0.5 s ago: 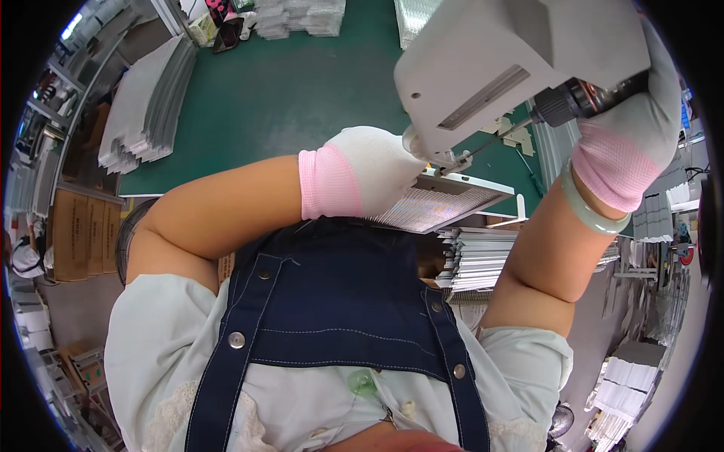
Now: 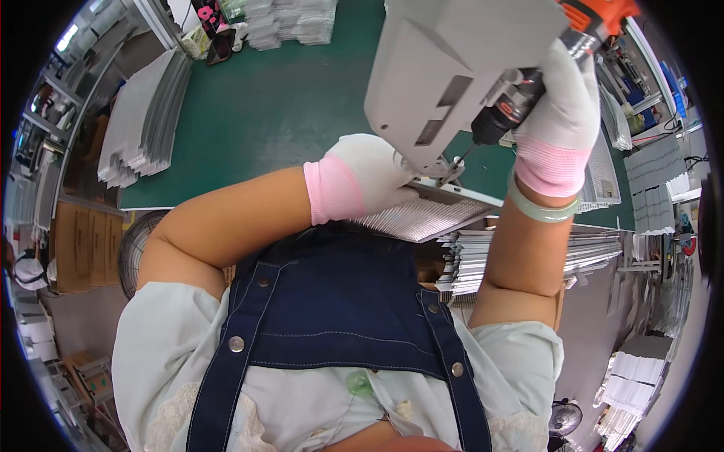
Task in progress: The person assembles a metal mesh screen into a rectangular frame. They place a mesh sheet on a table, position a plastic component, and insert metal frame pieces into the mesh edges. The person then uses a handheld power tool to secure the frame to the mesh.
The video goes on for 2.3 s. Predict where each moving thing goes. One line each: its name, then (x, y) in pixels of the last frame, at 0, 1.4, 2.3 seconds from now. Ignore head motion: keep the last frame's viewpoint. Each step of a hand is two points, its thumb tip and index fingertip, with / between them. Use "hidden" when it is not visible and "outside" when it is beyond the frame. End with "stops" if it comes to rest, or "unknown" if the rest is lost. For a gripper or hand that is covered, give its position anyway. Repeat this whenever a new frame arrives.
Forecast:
gray power screwdriver with screw feeder: (464, 68) (491, 4) (589, 43)
framed metal mesh screen: (428, 211) (405, 97) (593, 144)
left hand: (410, 186)/(411, 170) (262, 117)/(279, 84) (236, 136)/(240, 101)
right hand: (560, 44)/(549, 24) outside (626, 189)/(626, 197)

